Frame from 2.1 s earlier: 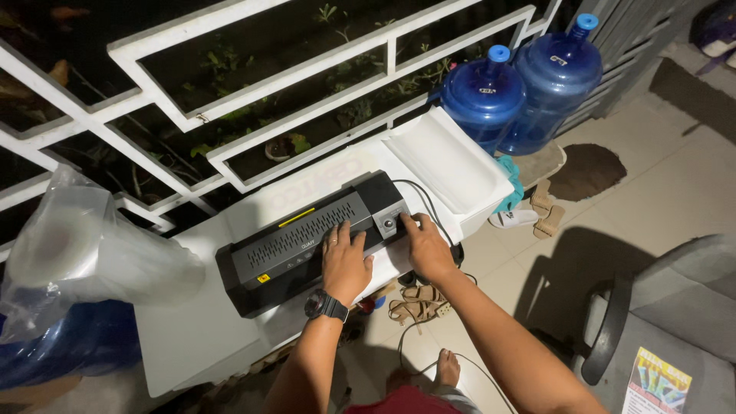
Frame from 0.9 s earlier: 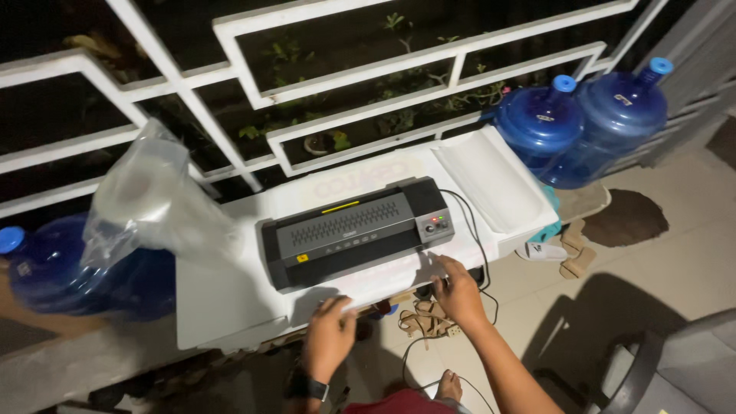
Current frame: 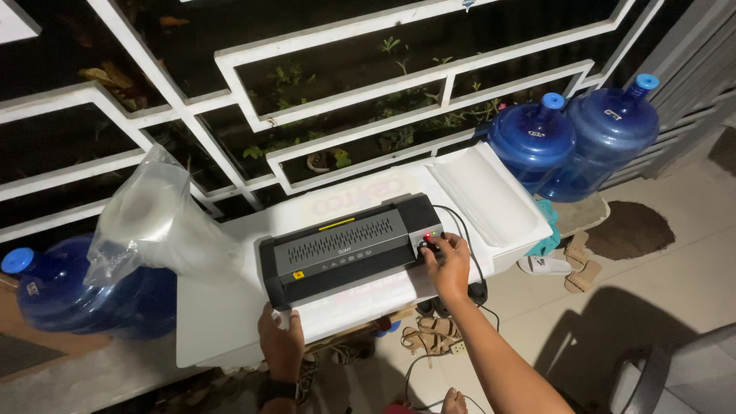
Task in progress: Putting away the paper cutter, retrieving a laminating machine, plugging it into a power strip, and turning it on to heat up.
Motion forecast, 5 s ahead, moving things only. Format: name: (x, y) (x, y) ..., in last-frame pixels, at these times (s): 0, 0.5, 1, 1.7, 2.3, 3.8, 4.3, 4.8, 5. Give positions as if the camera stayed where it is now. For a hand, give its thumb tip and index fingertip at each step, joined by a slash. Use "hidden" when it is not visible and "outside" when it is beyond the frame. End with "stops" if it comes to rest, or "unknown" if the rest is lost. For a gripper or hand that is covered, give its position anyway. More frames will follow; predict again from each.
left hand: (295, 316)/(270, 304) (295, 318)/(268, 308) (297, 318)/(268, 308) (296, 319)/(268, 308) (298, 318)/(268, 308) (319, 331)/(300, 317) (342, 346)/(327, 327) (406, 386)/(405, 377) (427, 395)/(426, 381)
right hand: (424, 251)/(428, 242) (423, 250)/(424, 246) (423, 249)/(424, 245) (423, 248)/(424, 244) (422, 251)/(425, 244) (421, 302)/(425, 287) (408, 329)/(416, 305) (460, 363)/(462, 355) (471, 386)/(474, 373)

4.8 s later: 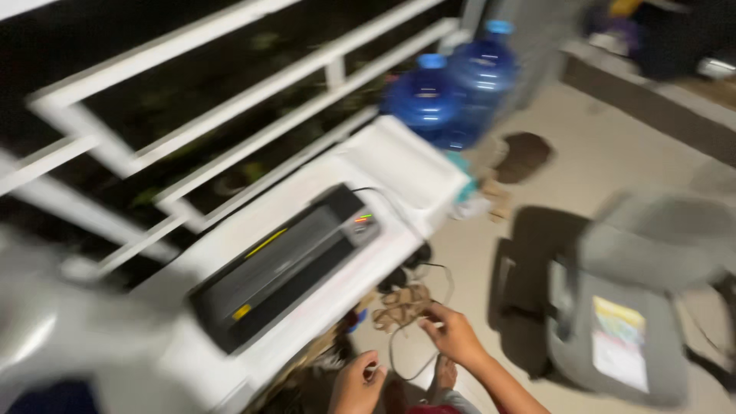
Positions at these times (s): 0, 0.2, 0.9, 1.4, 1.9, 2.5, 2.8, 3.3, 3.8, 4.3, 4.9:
left hand: (385, 374)/(381, 365) (406, 370)/(401, 358) outside/(501, 399) outside (615, 408)/(596, 404) (576, 360)/(571, 358) (579, 370)/(583, 366) (660, 369)/(659, 384) outside outside outside
right hand: (422, 327)/(420, 319) (438, 342)/(436, 330) (545, 410)/(542, 398) outside (640, 404)/(631, 399) (617, 369)/(618, 370) (611, 370)/(606, 369) outside outside outside outside

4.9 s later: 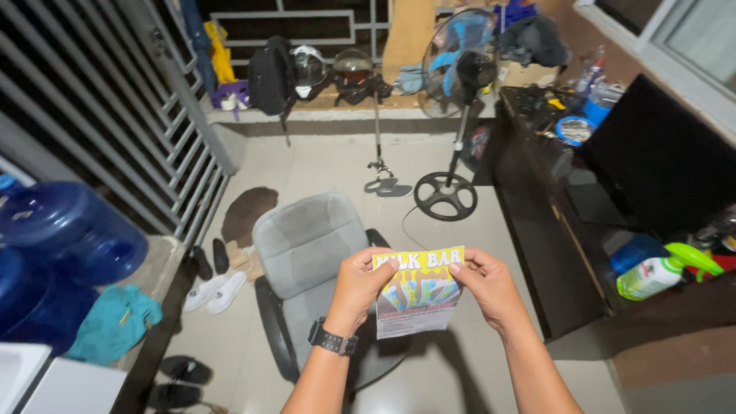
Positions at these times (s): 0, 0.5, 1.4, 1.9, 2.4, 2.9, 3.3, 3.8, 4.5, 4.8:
left hand: (397, 269)/(394, 261) (386, 298)/(383, 278) (345, 301)/(340, 293) (275, 324)/(267, 324) outside outside outside outside outside outside
right hand: (448, 271)/(448, 262) (438, 285)/(437, 266) (399, 290)/(401, 280) (339, 291)/(341, 289) (266, 341)/(272, 346) outside outside outside outside outside

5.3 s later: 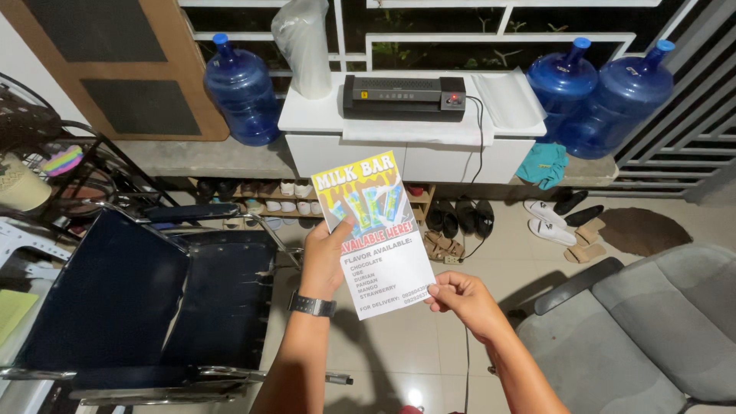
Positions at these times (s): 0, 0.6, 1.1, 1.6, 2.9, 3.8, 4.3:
left hand: (352, 224)/(356, 221) (373, 223)/(377, 216) (391, 248)/(394, 246) (386, 259)/(388, 256) (503, 279)/(505, 280) outside outside
right hand: (433, 295)/(429, 298) (442, 297)/(444, 303) (446, 279)/(438, 274) (445, 280)/(442, 287) (574, 298)/(566, 312) outside outside

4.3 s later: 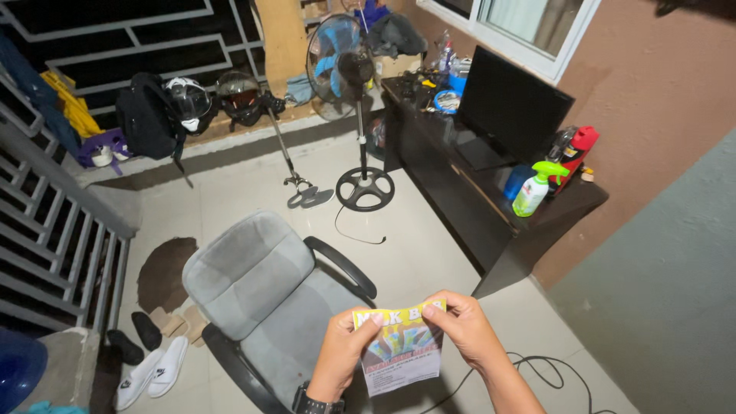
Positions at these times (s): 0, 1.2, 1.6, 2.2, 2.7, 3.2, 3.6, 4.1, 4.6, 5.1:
left hand: (383, 322)/(382, 335) (428, 291)/(430, 297) (429, 288)/(421, 296) (364, 262)/(383, 279) (377, 285)/(382, 288) (386, 290)/(391, 294) (390, 289)/(395, 295) (392, 291)/(396, 296) (387, 291)/(390, 295) (348, 290)/(354, 289)
right hand: (423, 315)/(424, 324) (486, 281)/(481, 288) (496, 275)/(493, 284) (455, 253)/(450, 262) (424, 266)/(415, 268) (431, 275)/(434, 291) (437, 272)/(442, 289) (440, 272)/(443, 289) (438, 276)/(438, 292) (443, 265)/(409, 284)

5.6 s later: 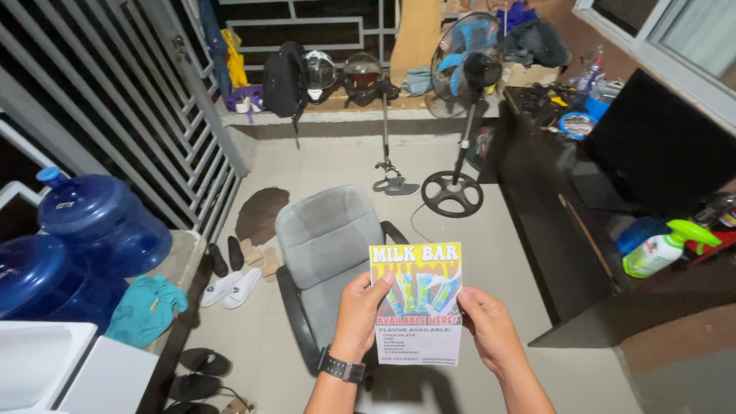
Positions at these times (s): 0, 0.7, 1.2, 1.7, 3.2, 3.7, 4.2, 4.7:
Milk Bar paper flyer: (417, 307) (417, 307) (417, 307) (417, 307) (417, 307) (417, 307) (417, 307) (299, 358)
left hand: (392, 281)/(396, 285) (358, 239)/(360, 242) (349, 244)/(357, 247) (349, 253)/(355, 257) (341, 284)/(350, 284) (339, 288)/(347, 289) (335, 298)/(346, 294) (295, 311)/(328, 307)
right hand: (462, 299)/(446, 306) (407, 316)/(406, 315) (410, 320)/(405, 323) (415, 326)/(410, 332) (407, 334)/(403, 342) (406, 329)/(406, 315) (388, 290)/(403, 251) (341, 304)/(348, 273)

